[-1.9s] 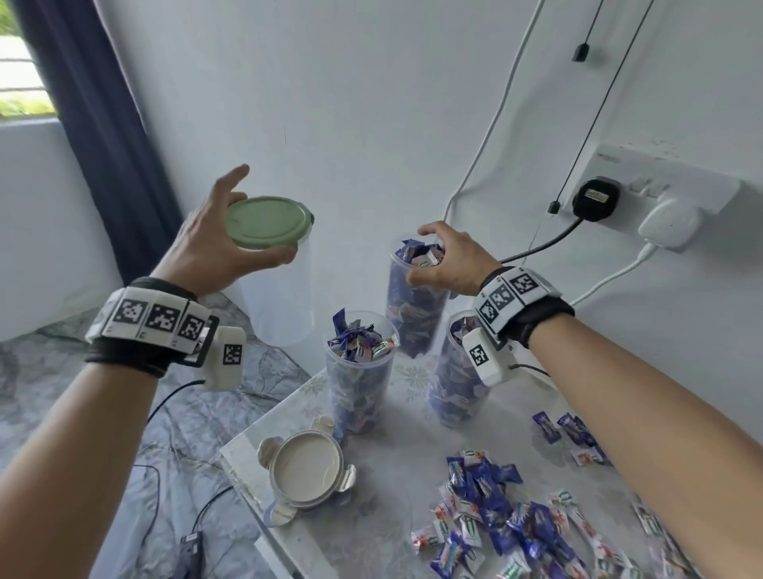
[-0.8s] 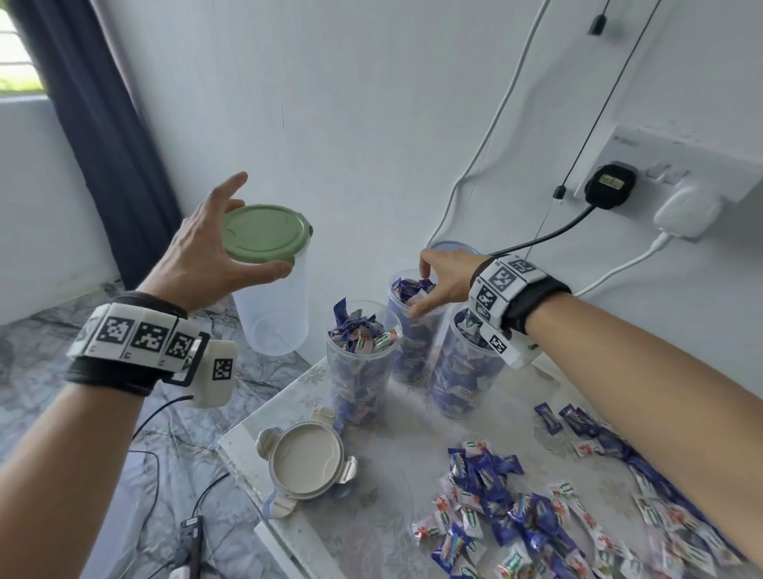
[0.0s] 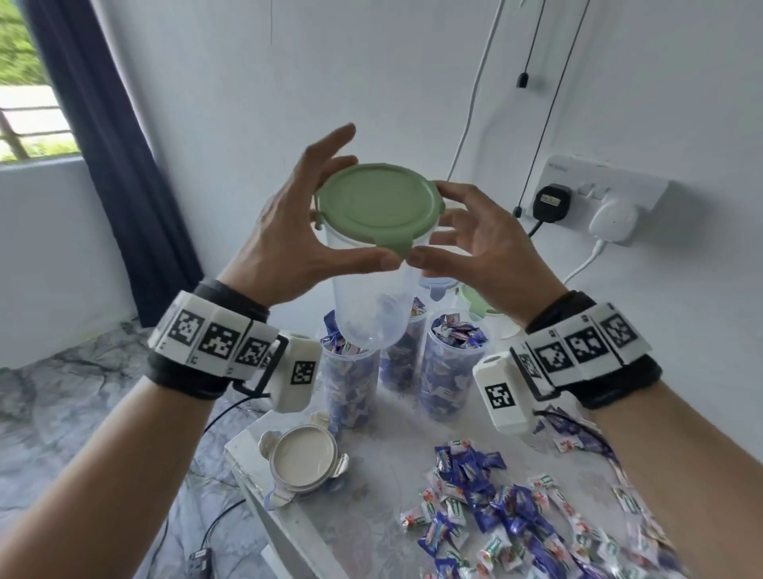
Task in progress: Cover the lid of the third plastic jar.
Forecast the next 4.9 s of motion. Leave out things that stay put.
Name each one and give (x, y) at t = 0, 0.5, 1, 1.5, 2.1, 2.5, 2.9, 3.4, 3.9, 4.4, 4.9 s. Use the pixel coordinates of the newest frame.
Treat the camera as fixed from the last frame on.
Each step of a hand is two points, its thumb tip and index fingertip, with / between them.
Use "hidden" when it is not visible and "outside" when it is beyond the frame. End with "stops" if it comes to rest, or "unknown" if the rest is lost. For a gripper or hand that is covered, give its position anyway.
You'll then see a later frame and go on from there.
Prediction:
tall clear plastic jar: (376, 284) (425, 399) (407, 445) (401, 444) (404, 441) (404, 422) stops
green clip-on jar lid: (379, 204) (431, 328) (411, 384) (402, 390) (407, 391) (406, 382) (404, 380) (405, 382) (394, 375) (306, 435) (308, 449)
left hand: (395, 258)/(348, 134) (427, 367)/(404, 294) (404, 424)/(379, 370) (366, 382)/(371, 395) (370, 370)/(368, 372) (377, 390)/(372, 388) (372, 379)/(375, 368) (375, 381)/(372, 362) (334, 368)/(339, 355) (242, 431)/(253, 421) (262, 431)/(268, 423)
right hand: (407, 253)/(424, 192) (461, 381)/(469, 322) (432, 434)/(441, 377) (446, 395)/(441, 403) (445, 394)/(453, 391) (455, 374)/(451, 377) (441, 381)/(437, 376) (439, 380)/(439, 371) (452, 386)/(449, 372) (346, 449)/(335, 443) (334, 470)/(330, 465)

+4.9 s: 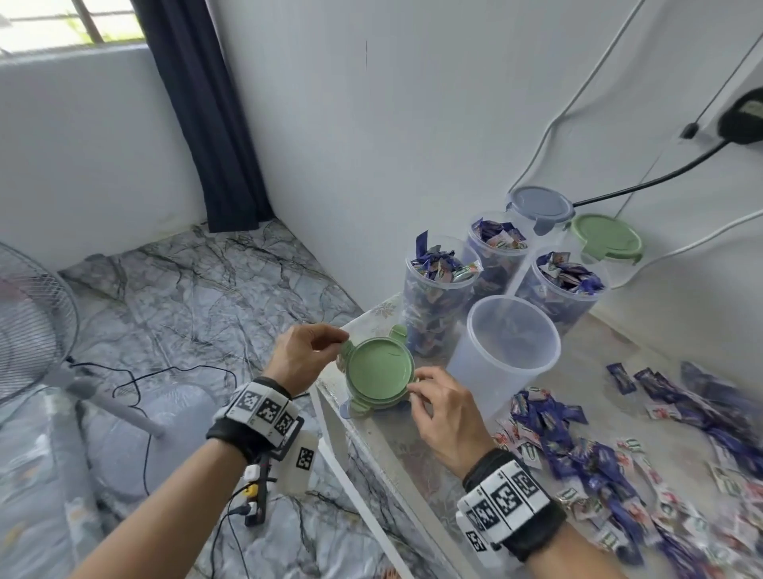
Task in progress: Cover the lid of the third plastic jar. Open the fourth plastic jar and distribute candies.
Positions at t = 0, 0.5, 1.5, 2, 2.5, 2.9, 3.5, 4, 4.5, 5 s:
left hand: (341, 346)/(347, 339) (343, 344)/(349, 339) (614, 549)/(616, 465) (618, 535)/(601, 438) (628, 527)/(637, 463) (655, 526)/(692, 502) outside/(638, 507) outside/(577, 492) outside/(611, 513) outside/(646, 522)
right hand: (414, 396)/(408, 390) (415, 408)/(405, 389) outside outside outside outside outside outside outside outside

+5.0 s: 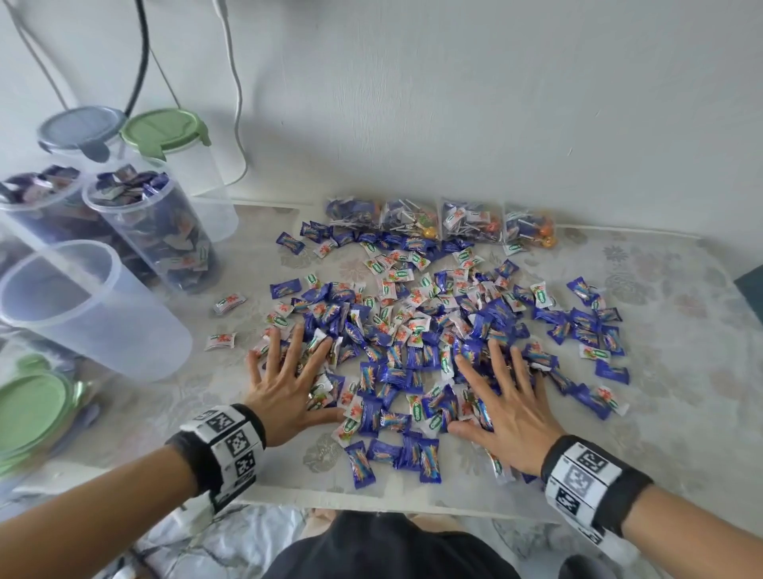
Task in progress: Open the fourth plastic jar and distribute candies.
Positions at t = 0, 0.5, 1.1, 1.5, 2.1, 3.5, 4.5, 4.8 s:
pile of wrapped candies: (411, 334) (414, 326) (422, 326) (427, 313) (436, 314) (427, 307) (424, 310) (424, 317)
left hand: (348, 411)/(325, 336) (369, 381)/(350, 306) (357, 484)/(410, 437) (389, 411)/(424, 379) (343, 374)/(355, 321) (290, 368)/(279, 329) (330, 326)/(326, 313) (312, 261)/(292, 248)
right hand: (453, 427)/(463, 355) (447, 381)/(459, 312) (490, 468)/(471, 411) (476, 397)/(460, 352) (421, 460)/(393, 402) (403, 459)/(372, 419) (491, 338)/(488, 310) (586, 290)/(606, 279)

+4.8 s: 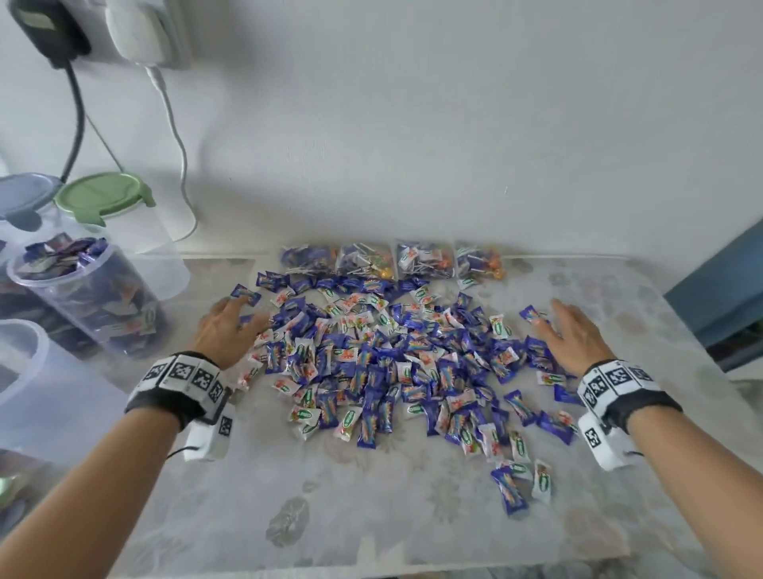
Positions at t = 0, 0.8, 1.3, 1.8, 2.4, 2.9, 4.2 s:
left hand: (268, 314)/(247, 301) (300, 293)/(280, 277) (327, 316)/(306, 301) (346, 301)/(329, 282) (364, 302)/(350, 279) (369, 326)/(363, 305) (340, 376)/(341, 337)
right hand: (536, 318)/(553, 305) (447, 284)/(455, 271) (423, 313)/(425, 299) (404, 288)/(410, 274) (378, 301)/(376, 283) (390, 325)/(388, 316) (421, 359)/(404, 336)

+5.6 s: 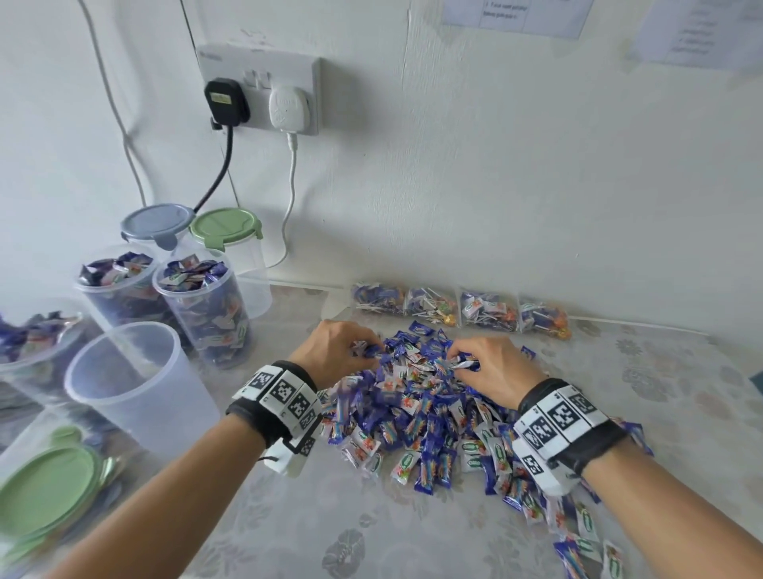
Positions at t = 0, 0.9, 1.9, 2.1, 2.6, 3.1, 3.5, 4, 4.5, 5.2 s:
pile of wrapped candies: (427, 406) (424, 404) (377, 421) stops
handful of wrapped candies: (364, 350) (365, 401) (292, 324) (214, 308) (149, 354) (177, 436) stops
handful of wrapped candies: (465, 362) (474, 387) (376, 317) (319, 305) (252, 307) (233, 307) (130, 313) (115, 361) hidden hidden
left hand: (379, 363)/(380, 351) (375, 416)/(381, 387) (296, 339)/(305, 320) (213, 325)/(223, 305) (142, 372)/(152, 348) (134, 369)/(137, 345) (147, 404)/(69, 329) (139, 404)/(79, 340) (144, 405)/(80, 340) (276, 380)/(271, 333)
right hand: (457, 367)/(447, 359) (465, 395)/(460, 386) (366, 326)/(360, 324) (311, 316)/(306, 317) (249, 320)/(240, 319) (229, 320)/(217, 320) (124, 329)/(108, 329) (113, 372)/(85, 366) (95, 368)/(74, 357) (292, 320)/(293, 318)

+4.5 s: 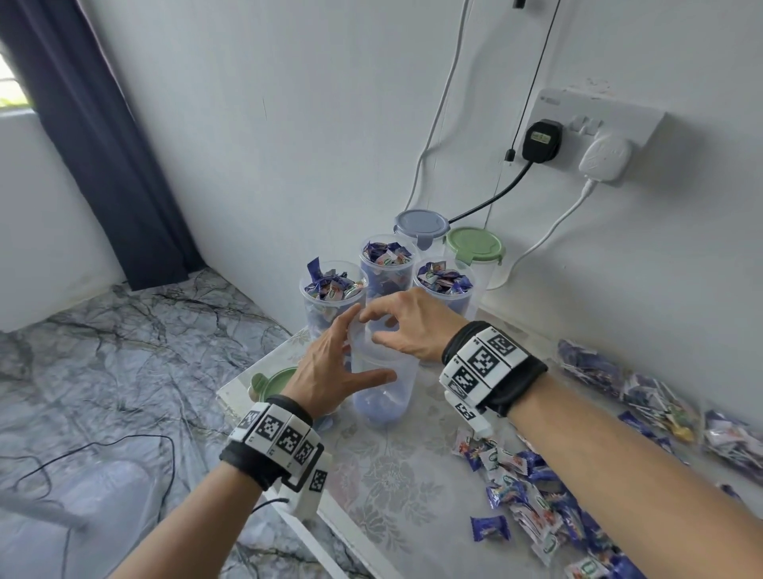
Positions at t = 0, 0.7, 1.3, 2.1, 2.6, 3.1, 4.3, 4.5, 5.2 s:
pile of wrapped candies: (542, 504) (542, 504) (622, 514) (612, 522) (602, 521) (581, 509) stops
handful of wrapped candies: hidden hidden hidden hidden (600, 465) (603, 439) (405, 305) (400, 318) (384, 401)
handful of wrapped candies: hidden hidden hidden hidden (726, 538) (758, 518) (536, 347) (517, 343) (514, 344)
left hand: (396, 375)/(365, 303) (513, 413)/(519, 366) (577, 525)/(593, 451) (604, 501)/(619, 457) (597, 470)/(607, 458) (598, 447)/(604, 443) (401, 315)/(422, 309) (389, 324)/(406, 312) (410, 329)/(407, 320)
right hand: (373, 330)/(360, 315) (536, 360)/(532, 358) (683, 577)/(700, 496) (700, 560)/(698, 511) (726, 551)/(704, 521) (749, 522)/(733, 502) (528, 358)/(516, 348) (511, 354)/(498, 344) (506, 352)/(494, 343)

